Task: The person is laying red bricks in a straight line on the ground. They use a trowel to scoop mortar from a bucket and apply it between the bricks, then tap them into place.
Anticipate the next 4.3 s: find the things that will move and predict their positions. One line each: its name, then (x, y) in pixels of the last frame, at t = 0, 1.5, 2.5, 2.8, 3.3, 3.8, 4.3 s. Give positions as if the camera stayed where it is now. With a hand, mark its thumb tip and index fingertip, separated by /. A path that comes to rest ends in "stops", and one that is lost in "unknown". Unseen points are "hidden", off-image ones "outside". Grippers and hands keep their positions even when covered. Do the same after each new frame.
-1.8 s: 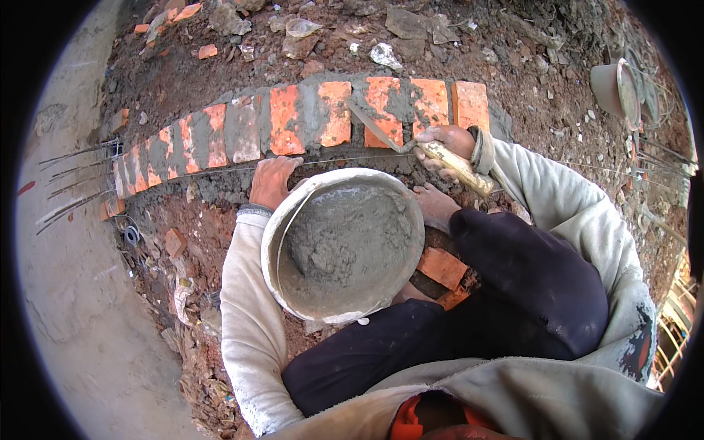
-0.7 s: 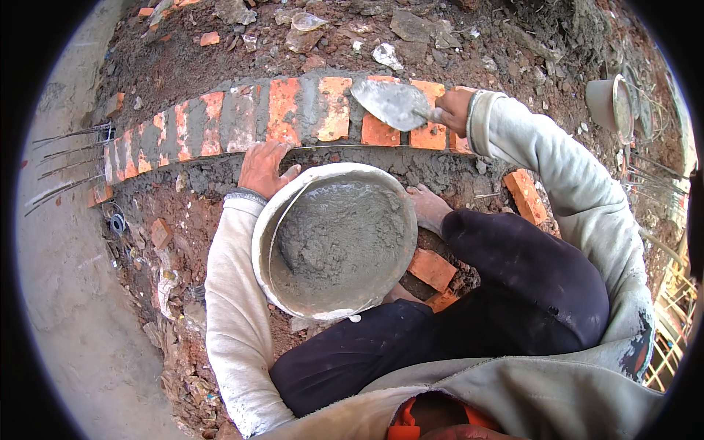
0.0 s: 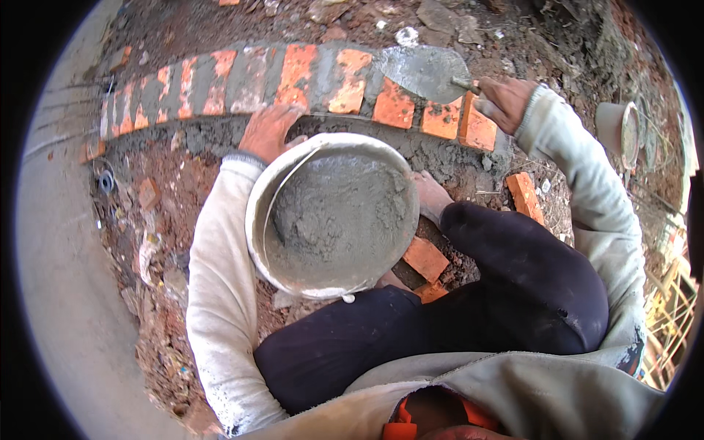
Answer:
steel trowel with wooden handle: (438, 76) (428, 67) (432, 99) (414, 93) (418, 103) (399, 97) (423, 95)
left hand: (303, 140)/(299, 111) (329, 111)/(338, 91) (318, 148)/(315, 138) (318, 148)/(317, 136) (316, 151)/(316, 137) (313, 151)/(314, 135) (310, 152)/(314, 135)
right hand: (477, 100)/(491, 93) (479, 88)/(487, 84) (465, 111)/(478, 105) (451, 103)/(463, 97) (442, 113)/(457, 119) (437, 116)/(443, 103) (441, 107)/(454, 109)

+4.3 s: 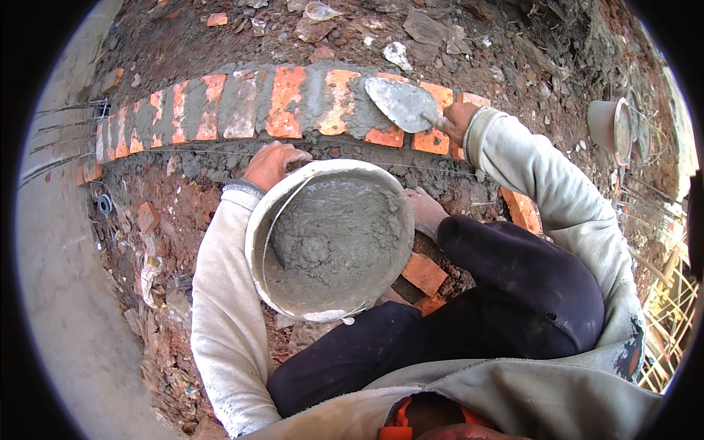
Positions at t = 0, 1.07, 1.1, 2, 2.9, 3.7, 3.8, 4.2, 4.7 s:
steel trowel with wooden handle: (414, 111) (429, 114) (426, 119) (430, 115) (406, 115) (414, 119) (415, 108) (423, 110) (418, 128)
right hand: (431, 123)/(445, 123) (446, 123)/(450, 142) (446, 130)/(450, 149) (451, 130)/(464, 128) (424, 129)/(437, 138) (435, 126)/(447, 132) (434, 124)/(446, 133) (447, 122)/(459, 138) (440, 157)/(454, 156)

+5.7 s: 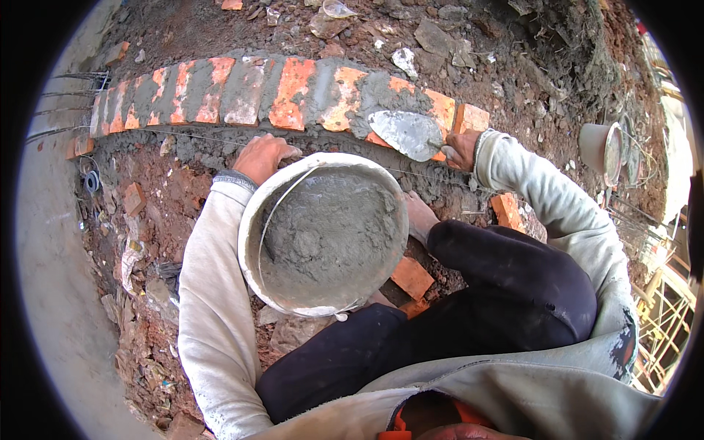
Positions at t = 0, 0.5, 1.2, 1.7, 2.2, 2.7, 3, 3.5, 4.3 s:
steel trowel with wooden handle: (417, 137) (413, 104) (397, 100) (418, 130) (425, 160) (444, 121) (415, 135) (415, 137) (438, 134)
left hand: (292, 169)/(294, 154) (292, 170)/(295, 155) (292, 168)/(294, 153) (287, 166)/(293, 153) (286, 170)/(291, 158) (292, 153)/(291, 131) (292, 155)/(292, 131) (293, 152)/(295, 128) (296, 142)/(297, 116)
right hand: (442, 147)/(453, 146) (437, 115)/(449, 123) (417, 119)/(428, 126) (441, 144)/(455, 142) (445, 194)/(454, 183) (472, 146)/(464, 154) (425, 158)/(421, 172) (422, 157)/(420, 171) (447, 150)/(441, 160)

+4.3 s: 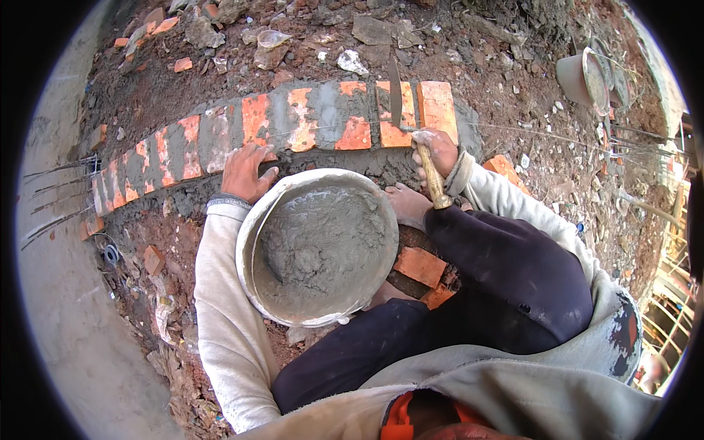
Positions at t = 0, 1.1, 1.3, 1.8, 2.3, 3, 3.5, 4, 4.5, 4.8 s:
steel trowel with wooden handle: (400, 121) (355, 176) (368, 231) (376, 221) (419, 114) (408, 136) (408, 117) (411, 125) (405, 129) (427, 120)
left hand: (274, 172)/(267, 149) (275, 275)/(257, 246) (265, 271)/(254, 247) (234, 233)/(219, 211) (338, 129)/(345, 124) (355, 168)/(349, 162) (351, 119)/(343, 115) (365, 83)/(354, 82) (365, 84)/(357, 82) (365, 92)/(355, 87)
right hand: (414, 133)/(413, 145) (408, 175)/(392, 159) (410, 215)/(395, 205) (443, 210)/(445, 194) (462, 149)/(460, 134) (449, 149)/(429, 164) (445, 145)/(446, 131) (435, 143)/(445, 138) (432, 145)/(436, 139) (459, 141)/(465, 132)

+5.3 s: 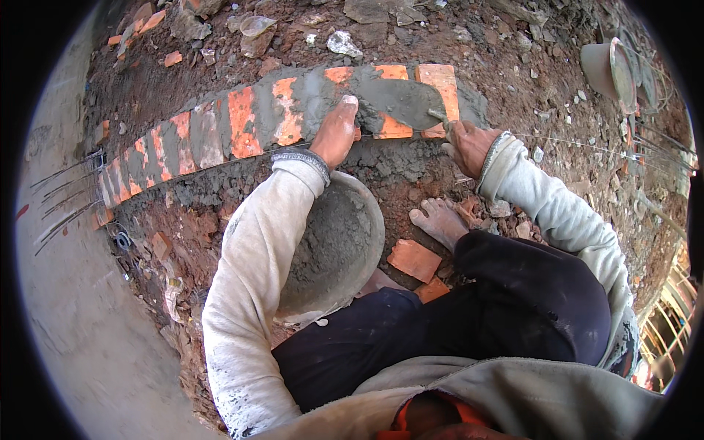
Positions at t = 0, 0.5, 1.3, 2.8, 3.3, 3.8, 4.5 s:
steel trowel with wooden handle: (414, 106) (412, 81) (416, 114) (407, 105) (409, 115) (414, 109) (346, 223)
left hand: (347, 100)/(355, 108) (349, 92)/(352, 106) (349, 147)/(359, 137) (354, 145)/(366, 144) (95, 144)/(111, 98) (110, 165)/(126, 136) (270, 267)/(251, 232)
right hand: (454, 157)/(458, 141) (459, 123)/(462, 106) (459, 143)/(459, 130) (446, 122)/(458, 118) (426, 113)/(437, 116) (439, 123)/(447, 119) (395, 231)/(386, 216)

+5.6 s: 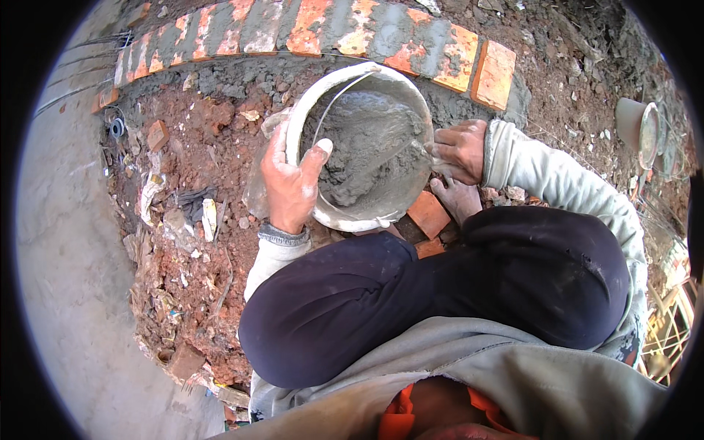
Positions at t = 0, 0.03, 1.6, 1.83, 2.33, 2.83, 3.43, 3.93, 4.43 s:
steel trowel with wooden handle: (396, 148) (396, 160) (489, 90) (474, 88) (476, 80) (485, 73) (479, 80) (488, 78) (483, 98)
white mortar bucket with wire handle: (359, 147) (359, 146) (329, 148) stops
left hand: (324, 145)/(306, 116) (324, 145)/(306, 116) (254, 150)/(254, 127) (256, 151)/(254, 127) (254, 154)/(251, 130) (258, 149)/(256, 125) stops
right hand: (444, 168)/(439, 153) (447, 166)/(440, 149) (502, 118)/(487, 123) (489, 115)/(477, 125) (493, 102)/(482, 111) (506, 97)/(495, 106) (498, 100)/(486, 109) (510, 96)/(499, 105) (507, 120)/(494, 128)

